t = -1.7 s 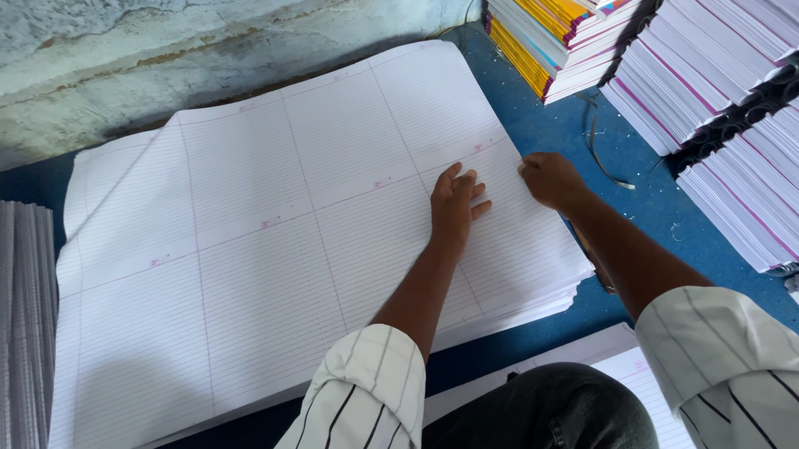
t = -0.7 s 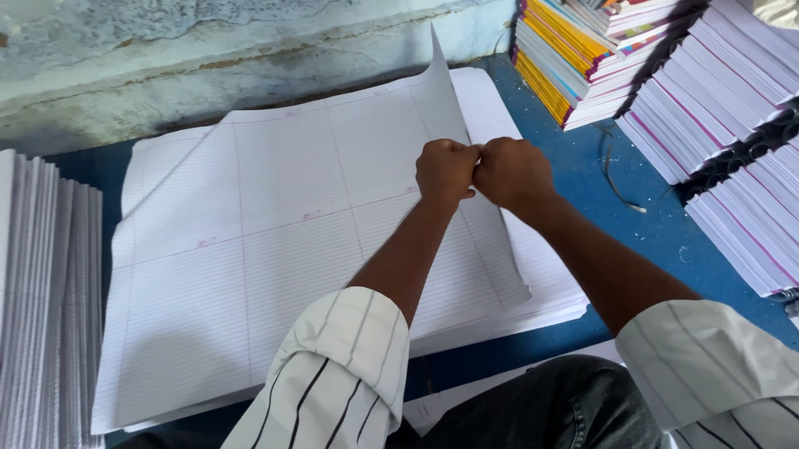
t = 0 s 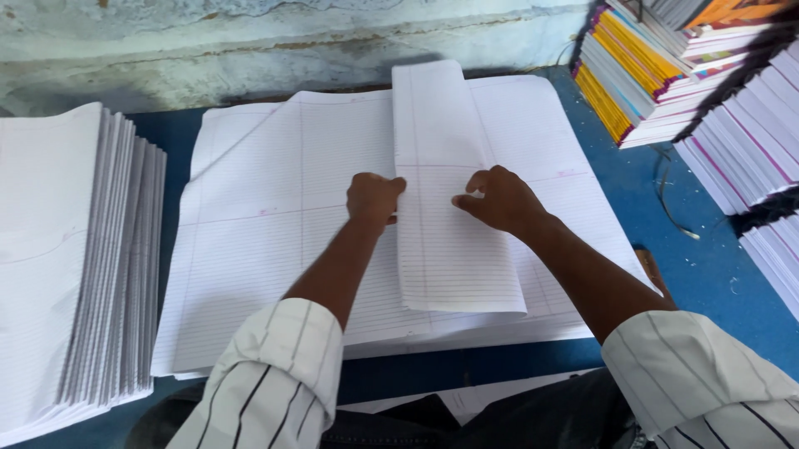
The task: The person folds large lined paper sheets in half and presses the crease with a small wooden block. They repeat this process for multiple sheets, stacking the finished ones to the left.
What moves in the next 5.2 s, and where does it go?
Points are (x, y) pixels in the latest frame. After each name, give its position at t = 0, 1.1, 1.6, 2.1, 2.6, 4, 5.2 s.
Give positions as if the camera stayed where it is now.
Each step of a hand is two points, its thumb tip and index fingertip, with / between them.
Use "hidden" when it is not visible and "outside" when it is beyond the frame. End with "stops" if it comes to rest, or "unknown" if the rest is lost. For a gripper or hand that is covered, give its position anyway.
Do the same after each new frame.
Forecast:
large lined paper sheets: (406, 206) (318, 218) (299, 223) (287, 224) (288, 223) (291, 223) (296, 222)
left hand: (404, 185)/(396, 193) (237, 236)/(225, 238) (203, 241)/(194, 247) (188, 245)/(179, 250) (190, 246)/(183, 252) (184, 247)/(183, 248) (204, 231)/(184, 229)
right hand: (454, 201)/(471, 194) (380, 224)/(401, 183) (366, 225)/(388, 183) (360, 228)/(382, 184) (363, 227)/(382, 185) (360, 215)/(362, 188) (358, 216)/(373, 176)

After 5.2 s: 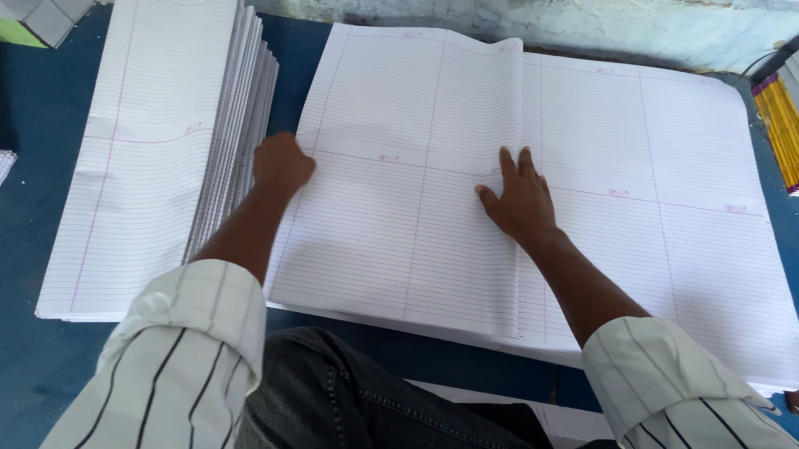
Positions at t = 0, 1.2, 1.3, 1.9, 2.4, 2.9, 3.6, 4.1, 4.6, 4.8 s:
large lined paper sheets: (407, 177) (404, 178) (405, 178) (405, 178) (400, 172) (396, 175) stops
small brown wooden block: (791, 400) (791, 400) (791, 400) (791, 400) (791, 400) (791, 400) (781, 371) (788, 368) outside (725, 199)
left hand: (310, 160)/(290, 153) (299, 165)/(284, 160) (301, 162)/(287, 144) (440, 201)/(426, 154) (440, 203)/(432, 157) (433, 205)/(424, 160) (422, 207)/(438, 156) (422, 206)/(437, 156) (423, 205)/(439, 156) (439, 213)/(439, 156)
right hand: (480, 189)/(508, 148) (476, 191)/(492, 155) (476, 192)/(491, 156) (477, 192)/(492, 160) (523, 161)/(547, 136) (695, 232)/(714, 219) (772, 356)/outside (767, 362)/(787, 352) (783, 255)/(795, 234) (713, 207)/(701, 180)

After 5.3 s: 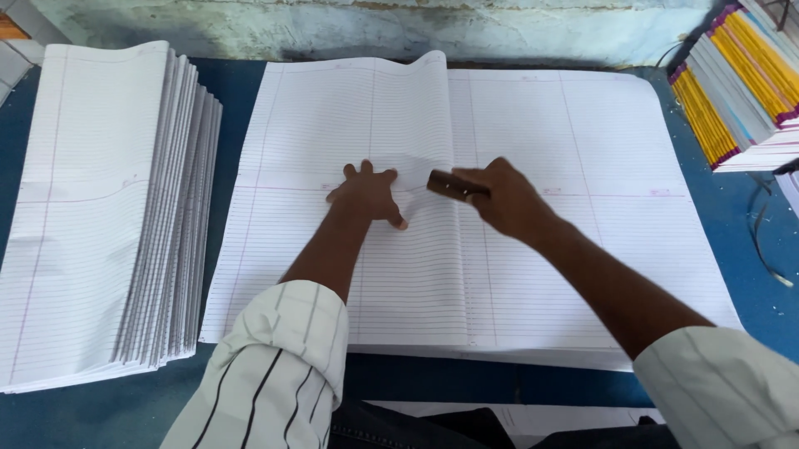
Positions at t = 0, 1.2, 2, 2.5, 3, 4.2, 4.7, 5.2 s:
small brown wooden block: (467, 190) (463, 171) (457, 107) (453, 86) (454, 76) (469, 157) (473, 200) (473, 247)
left hand: (403, 232)/(393, 174) (405, 232)/(392, 178) (404, 235)/(392, 178) (403, 238)/(391, 179) (402, 238)/(390, 179) (405, 235)/(391, 177) (398, 227)/(401, 200) (404, 231)/(398, 206)
right hand: (469, 199)/(455, 172) (462, 181)/(463, 158) (458, 123)/(460, 102) (457, 102)/(461, 81) (457, 93)/(466, 73) (470, 168)/(467, 147) (475, 209)/(469, 185) (477, 251)/(467, 229)

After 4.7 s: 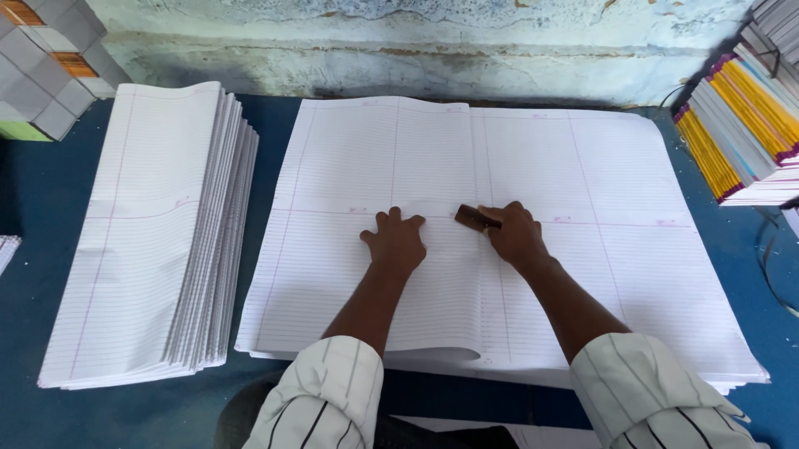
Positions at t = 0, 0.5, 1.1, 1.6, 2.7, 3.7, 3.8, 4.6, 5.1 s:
large lined paper sheets: (372, 220) (370, 223) (371, 224) (373, 225) (373, 225) (372, 222) (373, 221) (383, 220) (436, 224)
small brown wooden block: (484, 222) (486, 272) (488, 315) (498, 355) (541, 312) (603, 278) stops
left hand: (415, 246)/(418, 221) (420, 250)/(415, 227) (418, 284)/(414, 245) (412, 272)/(410, 261) (414, 277)/(407, 263) (418, 278)/(407, 262) (418, 280)/(405, 263) (327, 260)/(310, 244) (340, 252)/(324, 254)
right hand: (486, 231)/(481, 209) (487, 270)/(479, 250) (493, 302)/(480, 279) (502, 329)/(483, 309) (533, 291)/(524, 263) (538, 239)/(546, 218) (509, 235)/(521, 217) (476, 219)/(481, 229) (529, 223)/(535, 223)

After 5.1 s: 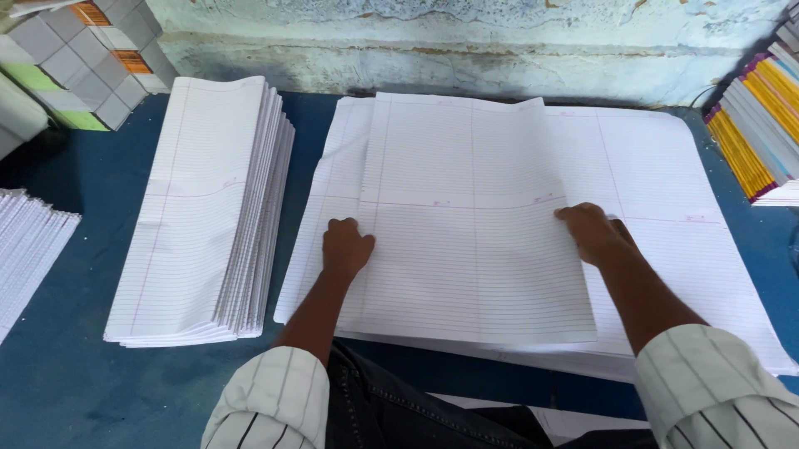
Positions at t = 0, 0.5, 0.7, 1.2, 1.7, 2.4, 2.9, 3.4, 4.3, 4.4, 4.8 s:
large lined paper sheets: (464, 215) (515, 221) (519, 222) (498, 220) (493, 220) (478, 220) (470, 219) stops
left hand: (372, 239)/(357, 240) (415, 227)/(406, 230) (423, 227)/(413, 221) (418, 232)/(416, 226) (416, 232)/(414, 237) (428, 232)/(414, 226) (429, 233)/(413, 224) (425, 235)/(414, 225) (418, 228)/(414, 226) stops
right hand: (556, 216)/(562, 217) (613, 209)/(625, 218) (605, 202)/(613, 208) (507, 214)/(536, 199) (529, 227)/(562, 197) (473, 235)/(507, 199) (470, 226)/(492, 199) (493, 221)/(508, 196) (482, 227)/(501, 199) stops

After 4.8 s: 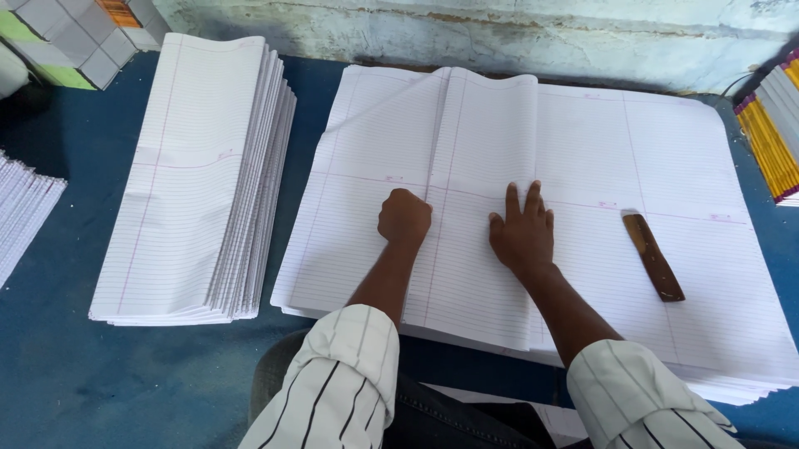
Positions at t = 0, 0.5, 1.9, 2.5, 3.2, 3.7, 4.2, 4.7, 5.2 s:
small brown wooden block: (653, 257) (653, 257) (643, 244) (522, 208) (531, 230) (531, 186) (534, 144) (535, 114) (535, 95)
left hand: (424, 208)/(418, 213) (437, 207)/(436, 203) (456, 240)/(451, 185) (455, 241)/(461, 188) stops
right hand: (493, 215)/(516, 184) (492, 214)/(516, 183) (637, 261)/(645, 251) (538, 216)/(517, 188) (540, 243)/(528, 215) (541, 201)/(532, 173) (541, 159)/(537, 134) (542, 130)/(539, 106) (539, 112)/(542, 90)

